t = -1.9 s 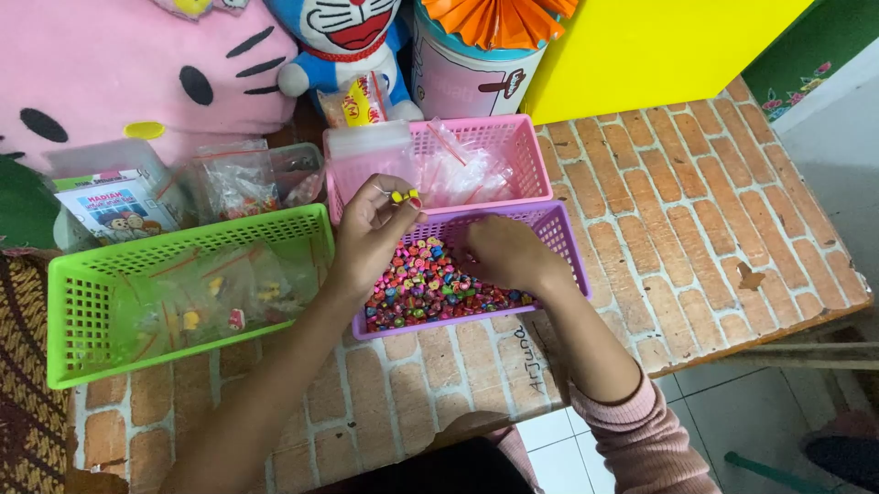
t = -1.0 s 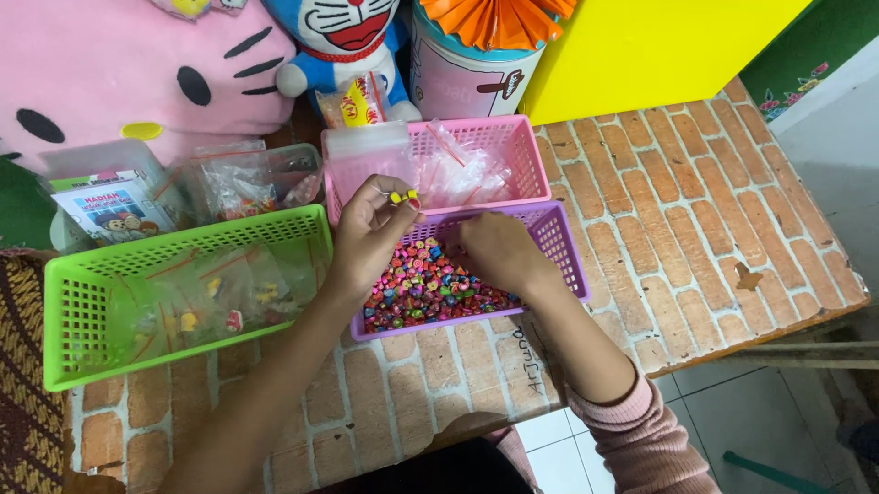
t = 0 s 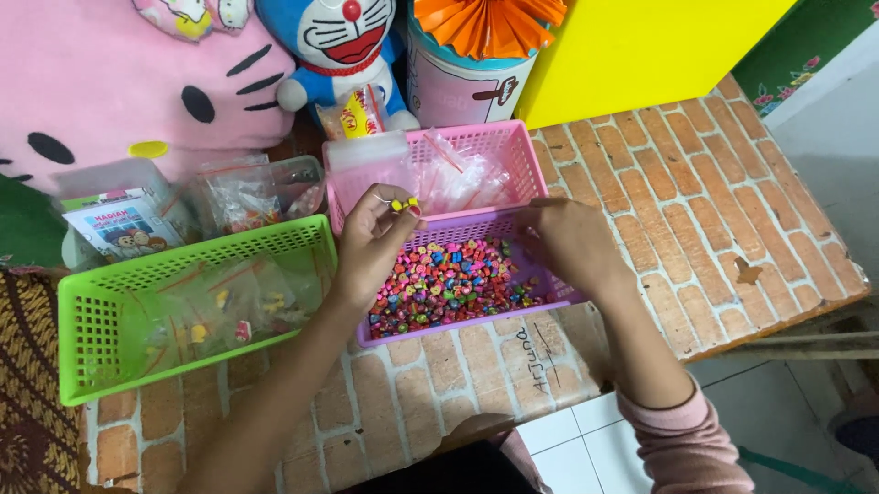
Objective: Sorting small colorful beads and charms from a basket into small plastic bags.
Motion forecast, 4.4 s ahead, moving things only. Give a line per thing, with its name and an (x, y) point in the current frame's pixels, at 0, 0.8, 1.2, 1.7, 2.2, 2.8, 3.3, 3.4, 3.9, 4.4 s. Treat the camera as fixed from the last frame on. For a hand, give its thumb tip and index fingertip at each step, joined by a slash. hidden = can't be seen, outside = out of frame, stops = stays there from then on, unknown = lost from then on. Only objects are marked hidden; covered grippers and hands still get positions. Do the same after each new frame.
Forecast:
right hand: (524, 241)/(522, 240) (530, 229)/(536, 227) (555, 243)/(555, 248) (541, 252)/(538, 256) (538, 247)/(533, 251) (515, 250)/(515, 249) (482, 248)/(457, 270) (485, 256)/(458, 274) (536, 243)/(520, 230) (538, 233)/(521, 231)

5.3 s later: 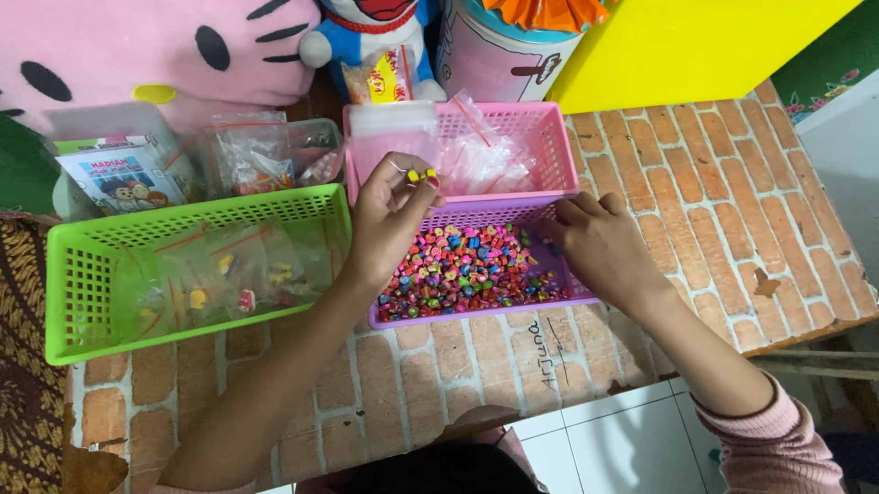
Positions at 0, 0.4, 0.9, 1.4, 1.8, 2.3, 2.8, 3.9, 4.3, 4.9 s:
right hand: (558, 229)/(553, 235) (556, 244)/(546, 246) (547, 288)/(555, 293) (529, 286)/(502, 289) (539, 264)/(524, 277) (529, 285)/(523, 296) (501, 281)/(471, 293) (569, 231)/(569, 223) (561, 238)/(560, 231) (549, 230)/(560, 226)

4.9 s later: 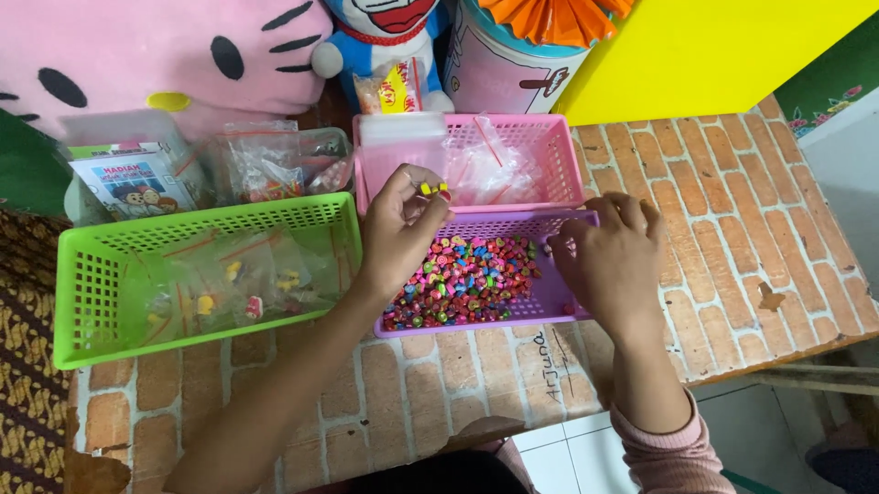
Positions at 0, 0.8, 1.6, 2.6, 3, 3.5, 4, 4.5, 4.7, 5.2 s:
right hand: (555, 241)/(566, 237) (446, 293)/(429, 293) (484, 260)/(467, 247) (459, 294)/(431, 291) (494, 285)/(459, 287) (459, 278)/(428, 271) (445, 275)/(423, 273) (456, 271)/(443, 265) (559, 259)/(554, 258) (566, 241)/(565, 233)

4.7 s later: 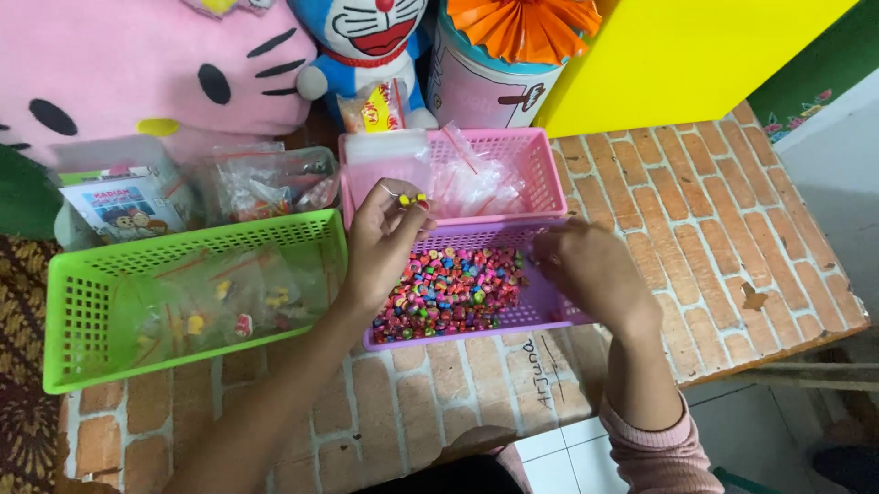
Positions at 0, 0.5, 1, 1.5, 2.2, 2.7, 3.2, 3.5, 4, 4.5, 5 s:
right hand: (544, 266)/(539, 265) (551, 249)/(550, 241) (551, 245)/(547, 240) (432, 288)/(428, 292) (509, 276)/(500, 265) (566, 237)/(568, 247) (562, 241)/(561, 253) (514, 265)/(509, 264) (474, 281)/(438, 275) (487, 275)/(448, 273) (476, 278)/(441, 266)

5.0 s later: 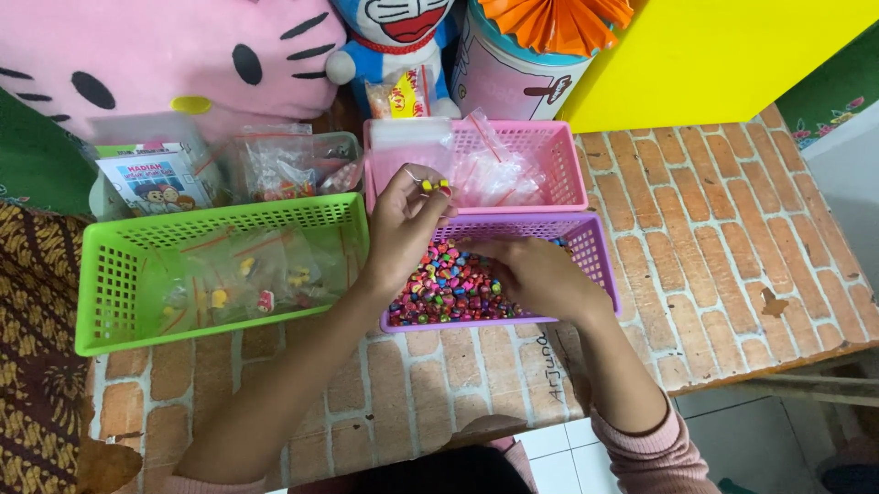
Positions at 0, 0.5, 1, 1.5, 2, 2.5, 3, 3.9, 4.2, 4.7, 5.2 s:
right hand: (494, 266)/(459, 253) (498, 262)/(488, 260) (524, 265)/(491, 258) (513, 277)/(487, 276) (542, 286)/(548, 292) (503, 296)/(493, 280) (496, 268)/(448, 255) (531, 279)/(522, 279) (526, 265)/(496, 261) (549, 272)/(534, 267) (540, 266)/(533, 269)

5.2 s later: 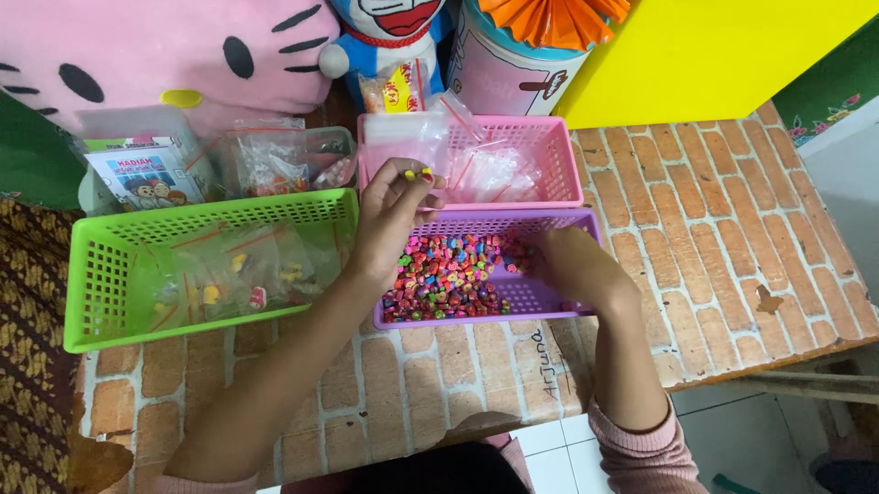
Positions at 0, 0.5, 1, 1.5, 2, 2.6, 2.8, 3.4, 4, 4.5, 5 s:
right hand: (535, 263)/(528, 266) (520, 265)/(502, 270) (509, 268)/(490, 268) (468, 266)/(453, 254) (467, 270)/(451, 256) (516, 258)/(500, 234) (571, 234)/(567, 228) (582, 226)/(571, 224) (492, 267)/(459, 266) (481, 280)/(433, 258) (544, 259)/(541, 266)

